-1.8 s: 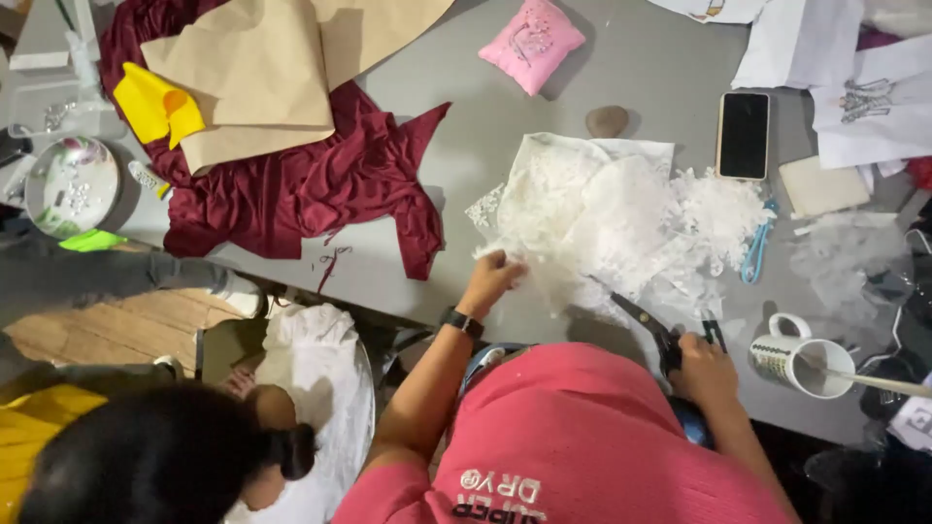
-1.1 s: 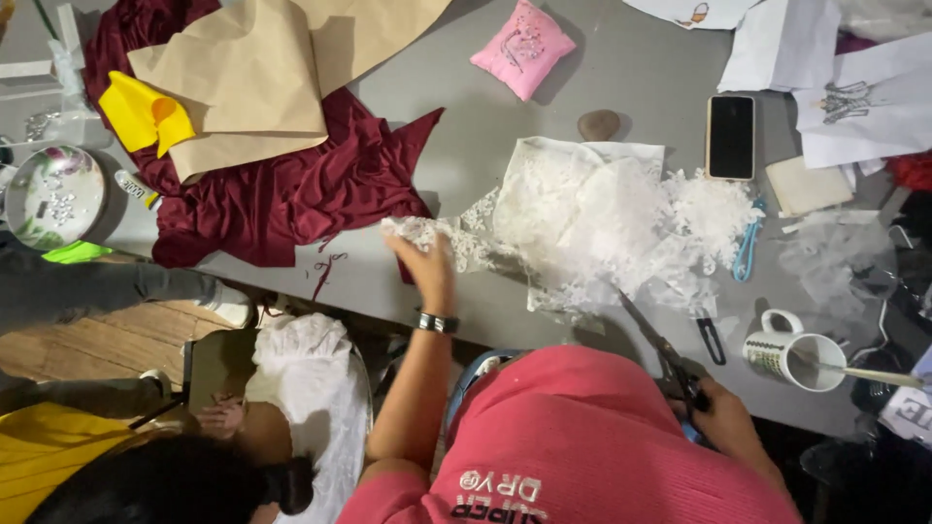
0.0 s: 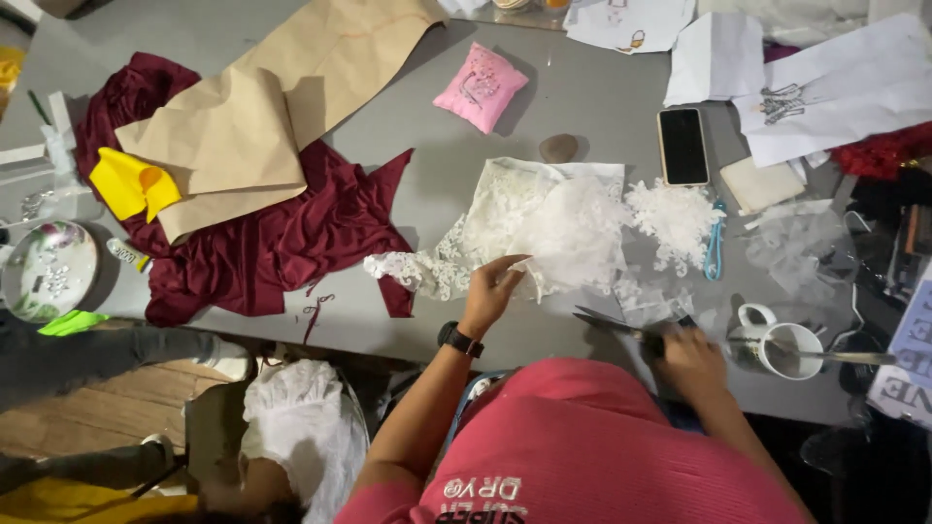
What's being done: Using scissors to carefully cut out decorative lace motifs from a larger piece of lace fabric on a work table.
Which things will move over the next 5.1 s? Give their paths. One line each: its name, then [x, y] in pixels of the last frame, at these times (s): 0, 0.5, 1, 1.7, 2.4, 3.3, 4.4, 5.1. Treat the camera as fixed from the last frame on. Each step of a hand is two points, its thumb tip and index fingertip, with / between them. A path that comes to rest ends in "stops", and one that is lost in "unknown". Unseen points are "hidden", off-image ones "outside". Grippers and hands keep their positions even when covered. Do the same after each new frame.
sheer white lace piece: [575, 240] [571, 247] [560, 246] [569, 264] [587, 241] [603, 233] [482, 290] [519, 193]
left hand: [521, 271]/[529, 256] [532, 272]/[545, 257] [448, 223]/[463, 209] [497, 243]/[461, 241] [407, 219]/[425, 205] [451, 304]/[462, 320] [446, 179]/[502, 125] [259, 161]/[256, 96]
right hand: [660, 365]/[669, 336] [598, 272]/[598, 251] [662, 197]/[659, 189] [687, 148]/[690, 141] [794, 68]/[815, 63] [788, 65]/[775, 30] [540, 280]/[534, 233] [720, 145]/[726, 119]

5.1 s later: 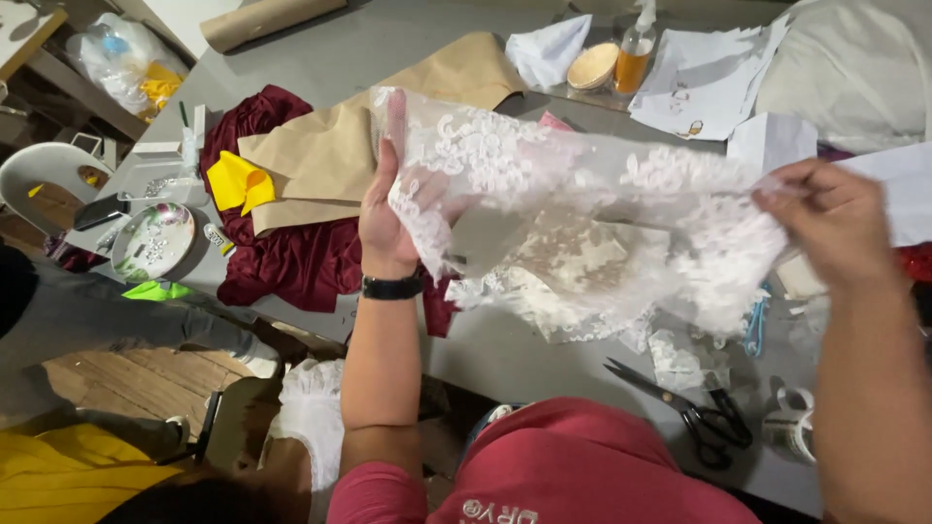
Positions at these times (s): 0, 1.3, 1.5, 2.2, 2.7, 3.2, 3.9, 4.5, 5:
sheer white lace piece: [582, 189] [656, 257] [645, 265] [612, 251] [608, 254] [604, 252] [612, 279] [575, 287] [522, 259]
left hand: [381, 148]/[391, 102] [607, 327]/[618, 327] [566, 285]/[592, 291] [491, 278]/[527, 250] [503, 250]/[535, 248] [481, 262]/[492, 254] [564, 311]/[616, 340] [560, 295]/[568, 284] [557, 275]/[554, 289]
right hand: [759, 199]/[766, 178] [682, 172]/[686, 171] [676, 177]/[674, 179] [671, 168]/[675, 170] [643, 180]/[650, 188] [664, 175]/[666, 177] [620, 193]/[619, 193] [691, 326]/[674, 302] [705, 459]/[716, 413]

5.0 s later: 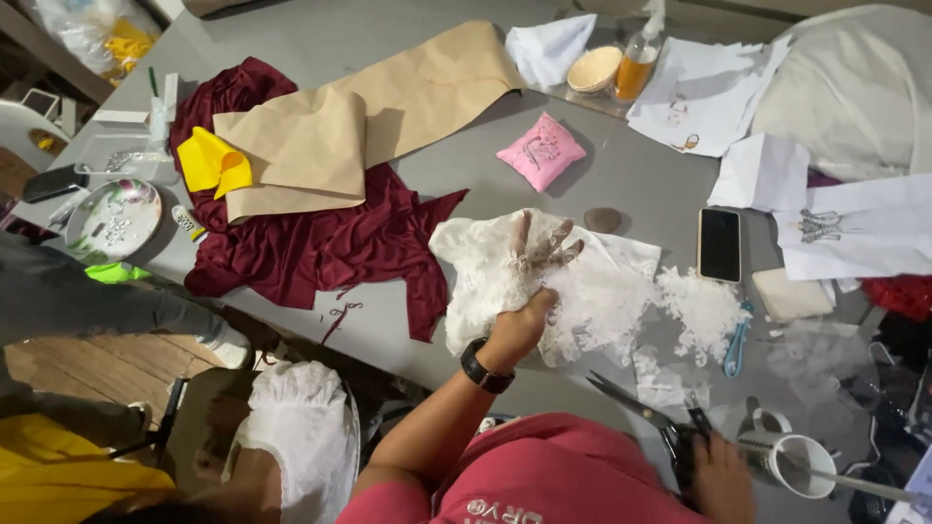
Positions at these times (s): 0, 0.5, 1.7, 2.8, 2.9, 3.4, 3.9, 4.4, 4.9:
large black scissors: [658, 421] [662, 437] [659, 395] [667, 400] [667, 399] [665, 398] [656, 393] [654, 396] [649, 401]
sheer white lace piece: [517, 277] [548, 298] [548, 321] [565, 325] [565, 323] [566, 323] [565, 320] [566, 321] [568, 327]
left hand: [553, 296]/[549, 310] [552, 305]/[543, 239] [563, 354]/[575, 265] [570, 364]/[606, 277] [570, 365]/[607, 277] [566, 363]/[608, 278] [580, 360]/[598, 273] [590, 366]/[600, 273] [598, 369]/[597, 271]
right hand: [679, 476]/[693, 432] [682, 485]/[675, 461] [683, 463]/[678, 450] [692, 458]/[676, 443] [691, 457]/[679, 444] [689, 458]/[688, 455] [674, 460]/[668, 455] [663, 456]/[670, 457] [661, 458]/[658, 460]

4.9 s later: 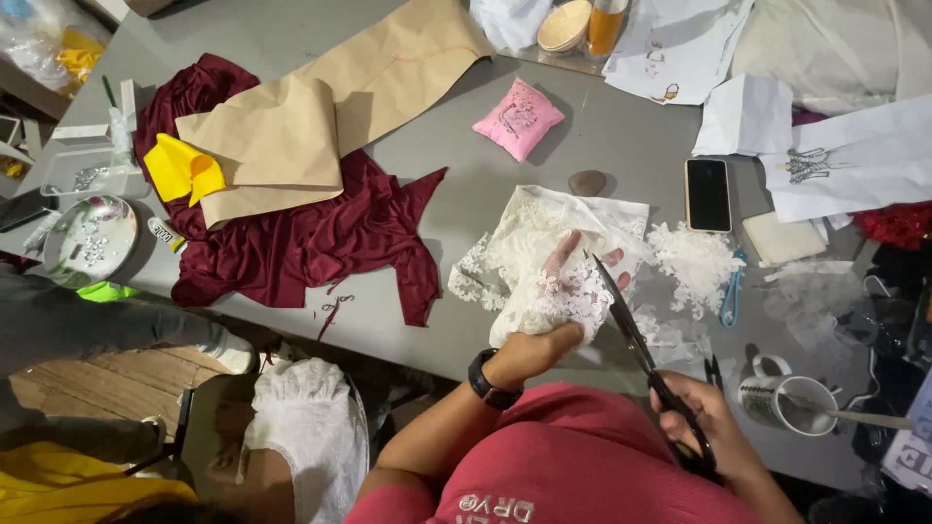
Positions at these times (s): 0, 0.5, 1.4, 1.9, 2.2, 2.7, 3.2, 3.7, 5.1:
large black scissors: [645, 358] [637, 355] [631, 349] [677, 352] [691, 349] [683, 351] [673, 359] [659, 355] [648, 332]
sheer white lace piece: [553, 294] [557, 297] [560, 297] [574, 279] [567, 295] [589, 332] [495, 315] [571, 343] [534, 286]
left hand: [588, 332]/[578, 233] [595, 328]/[576, 236] [599, 325]/[568, 237] [496, 258]/[531, 254] [524, 285]/[570, 299] [563, 325]/[597, 359] [513, 322]/[519, 303] [554, 313]/[565, 313] [569, 301]/[596, 278]
right hand: [661, 413]/[659, 415] [652, 416]/[648, 411] [630, 400]/[633, 401] [679, 410]/[697, 409] [685, 405]/[713, 406] [685, 416]/[740, 416] [676, 421]/[709, 406] [666, 415]/[710, 403] [629, 390]/[680, 397]

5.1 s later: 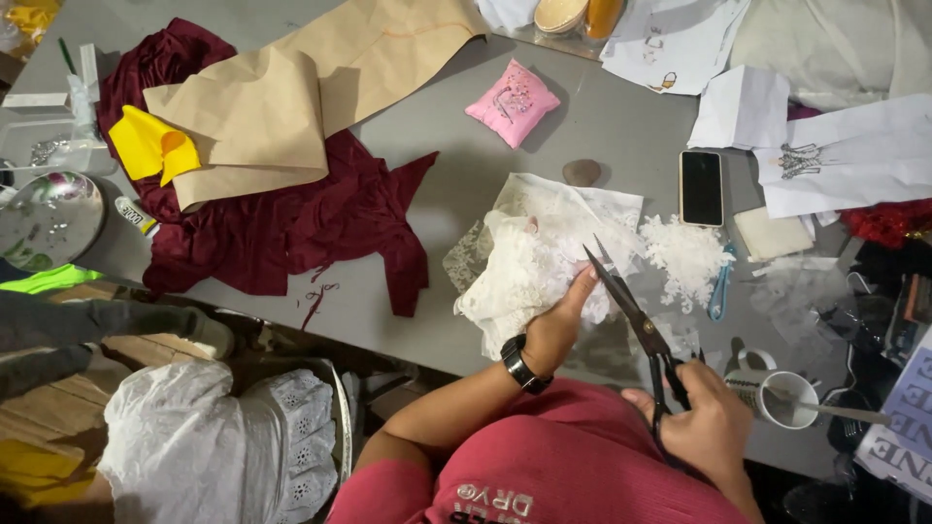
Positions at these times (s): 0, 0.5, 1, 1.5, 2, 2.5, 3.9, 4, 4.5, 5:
large black scissors: [645, 332] [643, 329] [645, 329] [644, 332] [684, 337] [674, 338] [636, 339] [635, 337] [636, 339] [641, 345]
sheer white lace piece: [527, 279] [541, 286] [562, 286] [554, 288] [608, 299] [594, 302] [546, 301] stops
left hand: [562, 296]/[590, 273] [596, 285]/[599, 279] [611, 271]/[613, 268] [611, 269]/[607, 272] [594, 267]/[616, 263] [611, 286]/[624, 282] [612, 281]/[600, 277] stops
right hand: [624, 390]/[674, 397] [617, 384]/[671, 400] [616, 385]/[666, 399] [639, 391]/[645, 400] [681, 392]/[698, 404] [661, 401]/[708, 404] [632, 397]/[642, 411] [632, 396]/[640, 412] [634, 397]/[642, 414] [644, 402]/[650, 418]

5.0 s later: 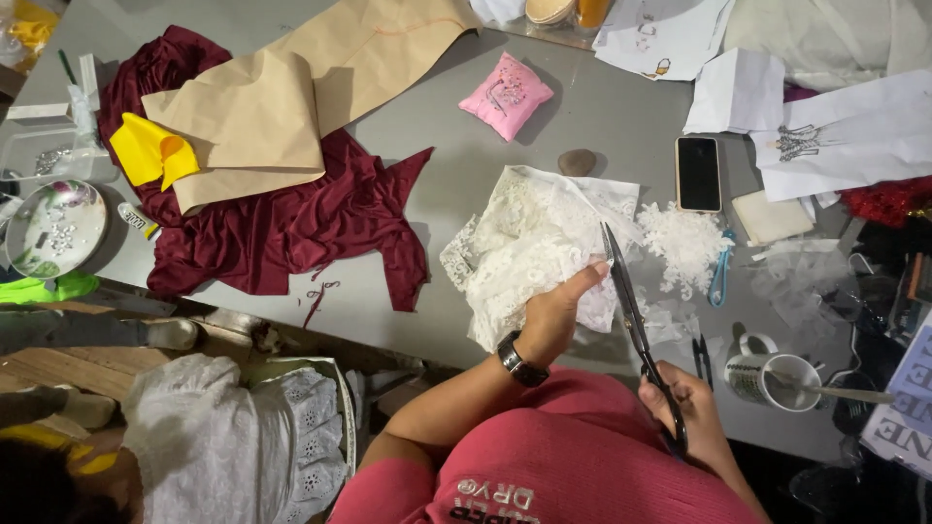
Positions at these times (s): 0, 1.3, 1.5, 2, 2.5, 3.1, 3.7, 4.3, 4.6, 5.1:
large black scissors: [636, 329] [643, 360] [650, 384] [649, 376] [644, 356] [644, 351] [654, 348] [659, 348] [656, 347] [638, 350]
sheer white lace piece: [536, 287] [523, 259] [523, 260] [524, 262] [535, 271] [534, 270] [538, 272] [543, 275] [541, 276] [530, 275]
left hand: [602, 266]/[597, 265] [547, 278]/[544, 251] [555, 283]/[550, 264] [565, 293]/[566, 276] [573, 310]/[575, 286] [571, 308]/[574, 285] [571, 311]/[570, 289] [573, 319]/[571, 263] [572, 318]/[567, 280] [571, 288]/[571, 274]
right hand: [640, 385]/[647, 402] [674, 428]/[660, 415] [697, 451]/[663, 424] [696, 447]/[671, 428] [675, 417]/[663, 406] [664, 410]/[667, 409] [679, 410]/[693, 411] [691, 412]/[697, 401] [686, 413]/[704, 402] [667, 414]/[663, 406]

